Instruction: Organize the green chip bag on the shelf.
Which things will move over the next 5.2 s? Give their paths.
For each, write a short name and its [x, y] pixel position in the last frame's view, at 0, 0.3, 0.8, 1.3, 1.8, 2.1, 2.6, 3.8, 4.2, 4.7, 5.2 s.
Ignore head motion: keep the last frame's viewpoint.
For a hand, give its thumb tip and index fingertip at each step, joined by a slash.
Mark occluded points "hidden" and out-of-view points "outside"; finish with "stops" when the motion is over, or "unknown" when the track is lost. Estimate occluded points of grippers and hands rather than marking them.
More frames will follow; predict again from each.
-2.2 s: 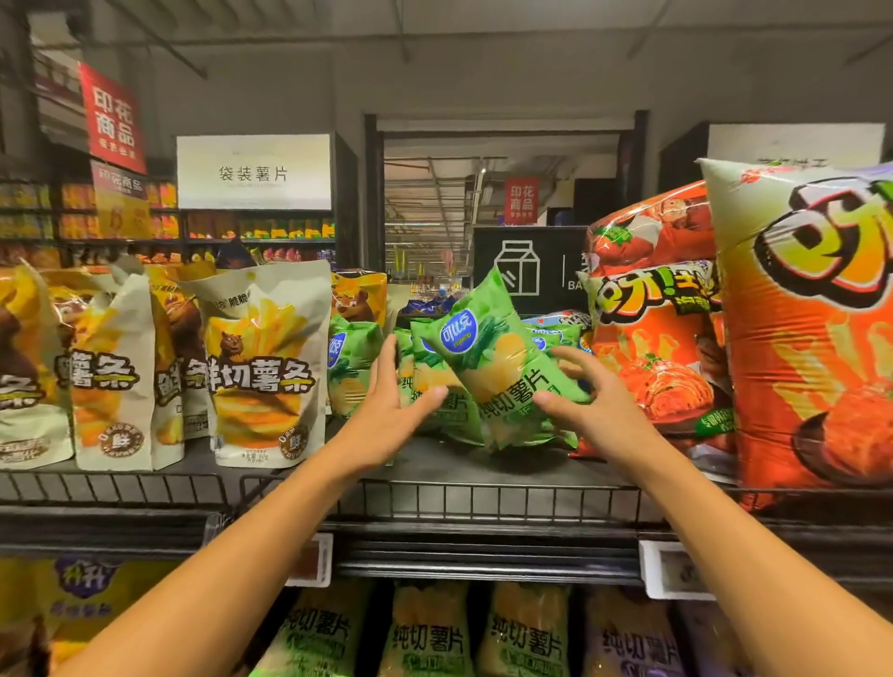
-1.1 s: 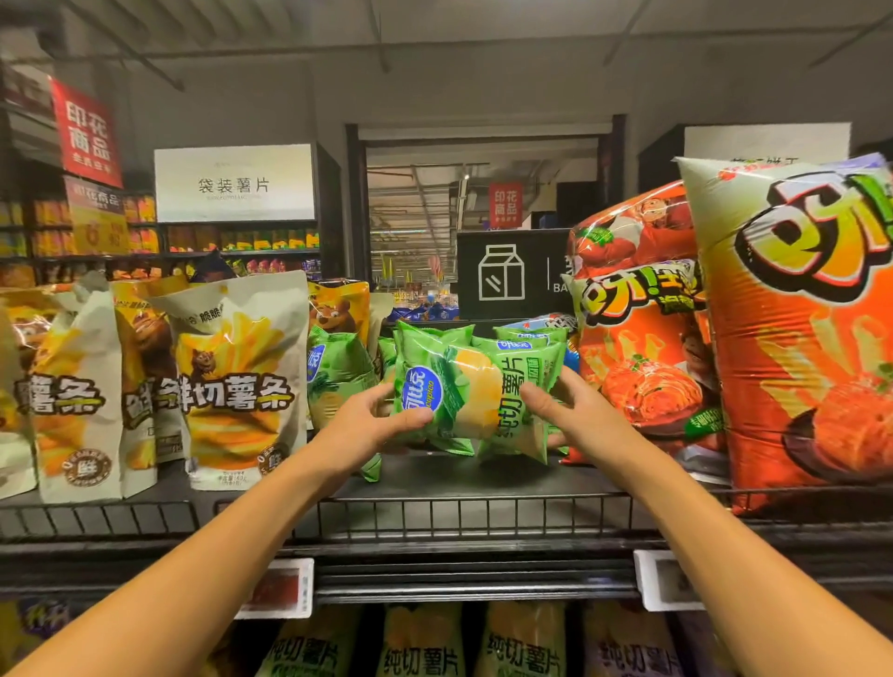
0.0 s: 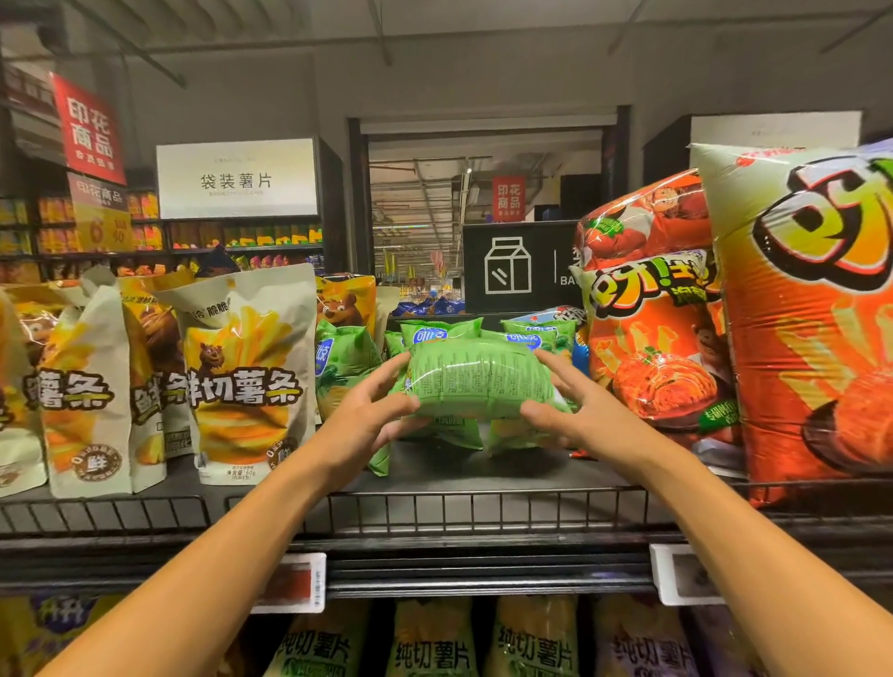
green Copico chip bag: [479, 384] [475, 390] [473, 383] [475, 384] [489, 380] [491, 383] [475, 383] [475, 384] [458, 384] [486, 360] [486, 355]
left hand: [421, 410]/[418, 358] [430, 404]/[418, 355] [426, 434]/[396, 331] [427, 428]/[390, 338] [439, 428]/[432, 369] [444, 436]/[441, 373] [444, 425]/[425, 373] [432, 416]/[408, 351] [420, 398]/[387, 335] [415, 385]/[371, 331] [443, 416]/[447, 382]
right hand: [514, 406]/[523, 347] [537, 384]/[528, 357] [530, 422]/[545, 349] [522, 424]/[536, 364] [540, 394]/[534, 362] [544, 394]/[532, 361] [539, 371]/[536, 361] [531, 426]/[549, 340] [516, 426]/[510, 382] [534, 389]/[542, 366] [515, 412]/[534, 357]

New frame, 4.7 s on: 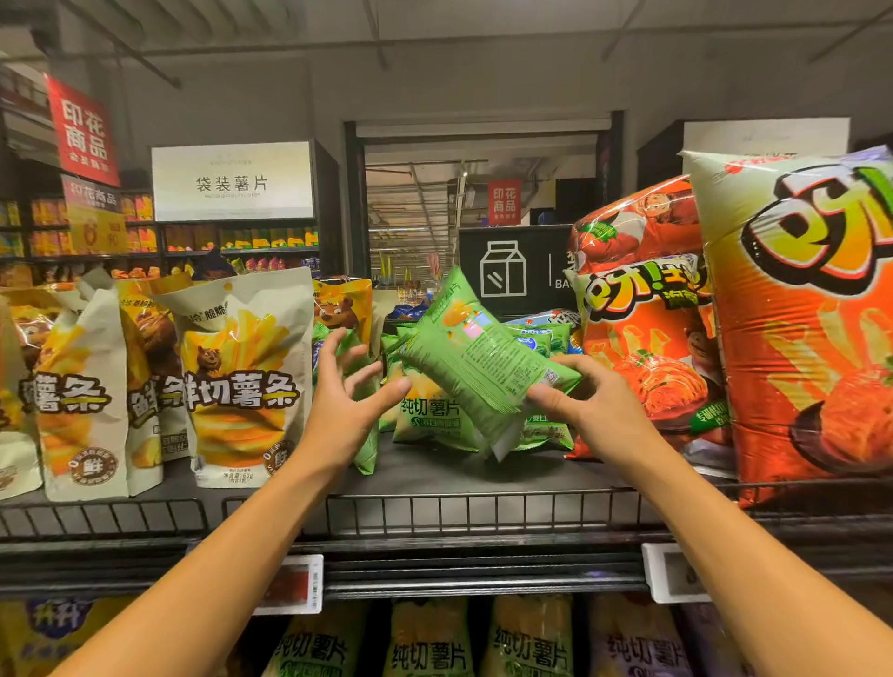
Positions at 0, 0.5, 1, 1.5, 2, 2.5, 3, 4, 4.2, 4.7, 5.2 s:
green Copico chip bag: [481, 363] [481, 358] [447, 370] [451, 386] [480, 385] [533, 380] [556, 399] [555, 389] stops
green Copico chip bag: [342, 384] [342, 384] [342, 384] [342, 384] [342, 384] [342, 384] [342, 384] [342, 384] [342, 384] [412, 362] [448, 378]
left hand: [411, 387]/[368, 334] [439, 419]/[443, 385] [425, 393]/[435, 372] [430, 439]/[433, 374] [438, 435]/[439, 378] [430, 412]/[434, 386] [426, 412]/[429, 393] [295, 415]/[296, 426] [301, 419]/[294, 431] [333, 426]/[327, 415] [424, 443]/[426, 418]
right hand: [529, 391]/[536, 369] [510, 414]/[528, 360] [536, 431]/[481, 372] [509, 407]/[512, 359] [503, 422]/[511, 363] [548, 409]/[558, 365] [566, 432]/[580, 393] [348, 385]/[389, 340] [320, 396]/[362, 358] [420, 340]/[448, 312] [481, 353]/[468, 363]

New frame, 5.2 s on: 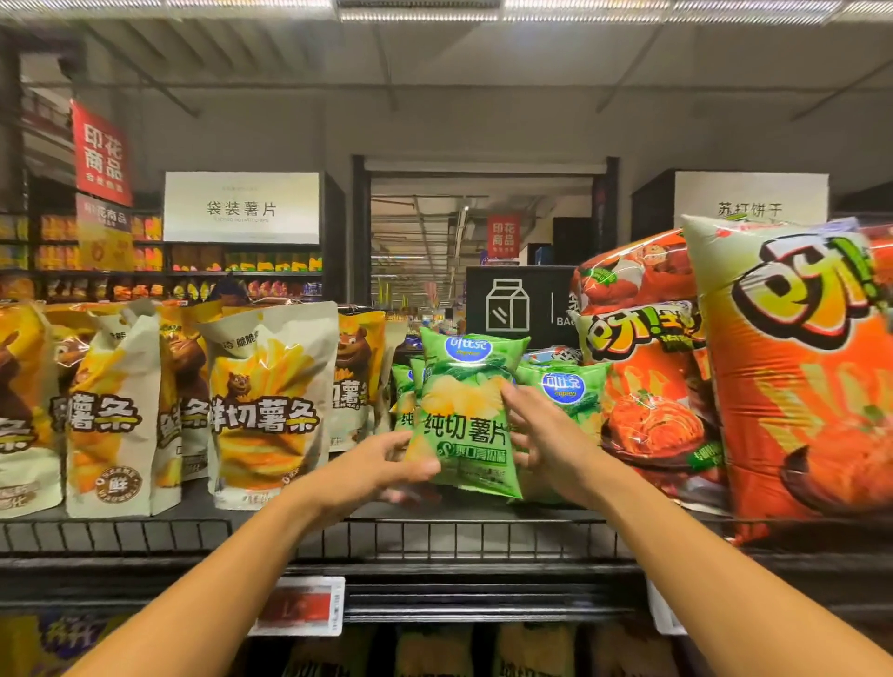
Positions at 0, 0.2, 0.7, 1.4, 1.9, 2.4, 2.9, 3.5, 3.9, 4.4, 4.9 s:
green Copico chip bag: [467, 412] [444, 394] [463, 409] [464, 412] [461, 427] [462, 411] [477, 405] [442, 427] [445, 417] [460, 410] [462, 418]
left hand: [443, 472]/[441, 449] [428, 465]/[426, 437] [434, 470]/[432, 439] [437, 483]/[432, 436] [433, 453]/[441, 460] [430, 471]/[434, 437] [418, 457]/[428, 424] [431, 459]/[436, 434] [425, 459]/[438, 425] [426, 460]/[423, 430] [430, 462]/[441, 445]
right hand: [497, 390]/[482, 397] [482, 427]/[472, 425] [496, 454]/[494, 423] [489, 463]/[490, 428] [493, 445]/[477, 450] [490, 458]/[495, 424] [494, 444]/[493, 418] [505, 451]/[482, 426] [488, 446]/[485, 415] [496, 443]/[491, 426] [493, 447]/[483, 429]

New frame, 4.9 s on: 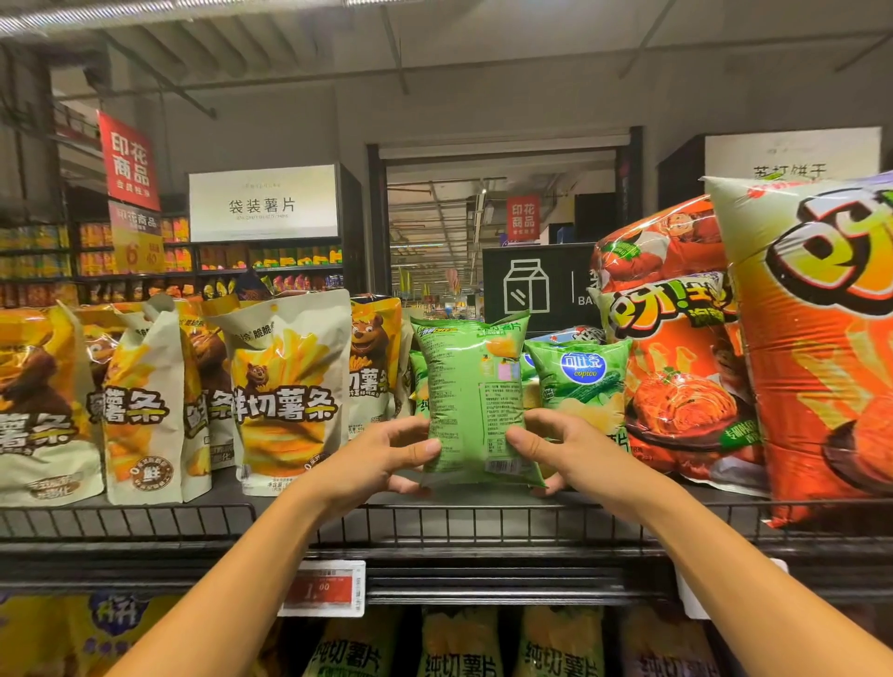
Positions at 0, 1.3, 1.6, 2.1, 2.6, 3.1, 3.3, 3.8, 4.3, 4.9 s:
green Copico chip bag: [476, 401] [474, 395] [475, 395] [478, 423] [473, 392] [486, 388] [461, 403] [475, 409] stops
left hand: [445, 446]/[457, 428] [434, 444]/[437, 414] [437, 442]/[443, 419] [440, 424]/[434, 459] [441, 437]/[439, 408] [442, 448]/[452, 399] [445, 444]/[448, 400] [442, 443]/[455, 409] [442, 446]/[452, 420] [434, 445]/[442, 424]
right hand: [509, 429]/[500, 412] [508, 430]/[508, 406] [510, 428]/[502, 404] [513, 406]/[509, 464] [511, 423]/[508, 398] [510, 421]/[505, 390] [517, 424]/[502, 422] [503, 428]/[506, 411] [507, 428]/[505, 408] [505, 439]/[505, 417]

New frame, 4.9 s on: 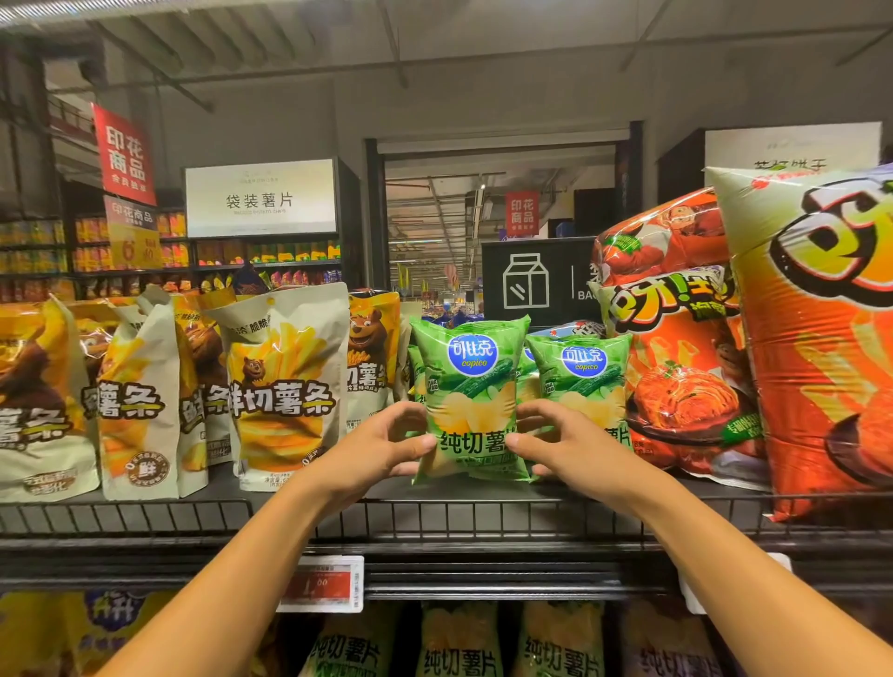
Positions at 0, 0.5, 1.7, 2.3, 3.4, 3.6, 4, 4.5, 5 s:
green Copico chip bag: [470, 399] [475, 411] [478, 412] stops
green Copico chip bag: [462, 355] [462, 355] hidden hidden [449, 378] [427, 345] [417, 288] [425, 285] [437, 301]
left hand: [434, 439]/[441, 419] [426, 418]/[438, 411] [427, 397]/[443, 408] [403, 391]/[416, 397] [439, 361]/[431, 344] [420, 329]/[396, 309] [413, 285]/[382, 262] [408, 280]/[380, 257] [428, 323]/[419, 297]
right hand: [505, 434]/[505, 411] [519, 422]/[507, 417] [513, 432]/[513, 406] [523, 401]/[515, 378] [486, 323]/[484, 309] [481, 313]/[488, 286] [476, 290]/[482, 270] [447, 314]/[452, 293] [453, 330]/[455, 313]

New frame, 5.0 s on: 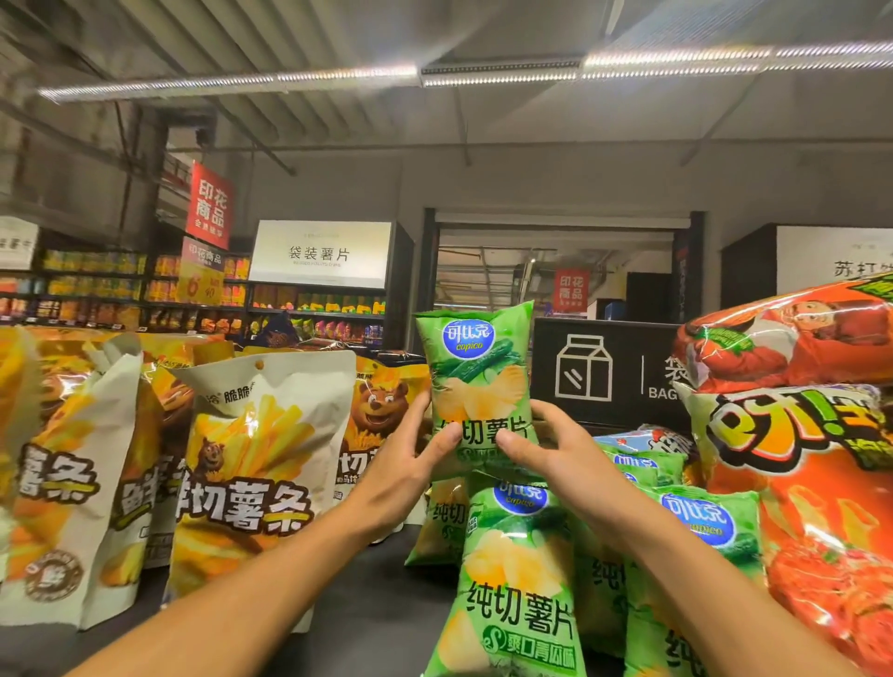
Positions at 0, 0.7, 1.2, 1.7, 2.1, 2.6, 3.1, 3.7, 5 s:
green Copico chip bag: [479, 391] [485, 378] [492, 378] [522, 351] [497, 360] [497, 369] [500, 376] [502, 358] [500, 385]
left hand: [463, 421]/[455, 381] [462, 417]/[472, 404] [470, 428]/[474, 403] [470, 430]/[460, 365] [480, 440]/[461, 370] [481, 432]/[501, 402] [484, 431]/[497, 399] [462, 425]/[466, 384] [457, 409]/[472, 421]
right hand: [496, 433]/[501, 407] [523, 408]/[517, 385] [530, 418]/[515, 395] [534, 401]/[553, 365] [543, 395]/[533, 385] [531, 410]/[546, 373] [527, 410]/[539, 368] [534, 403]/[539, 365] [542, 402]/[527, 393]

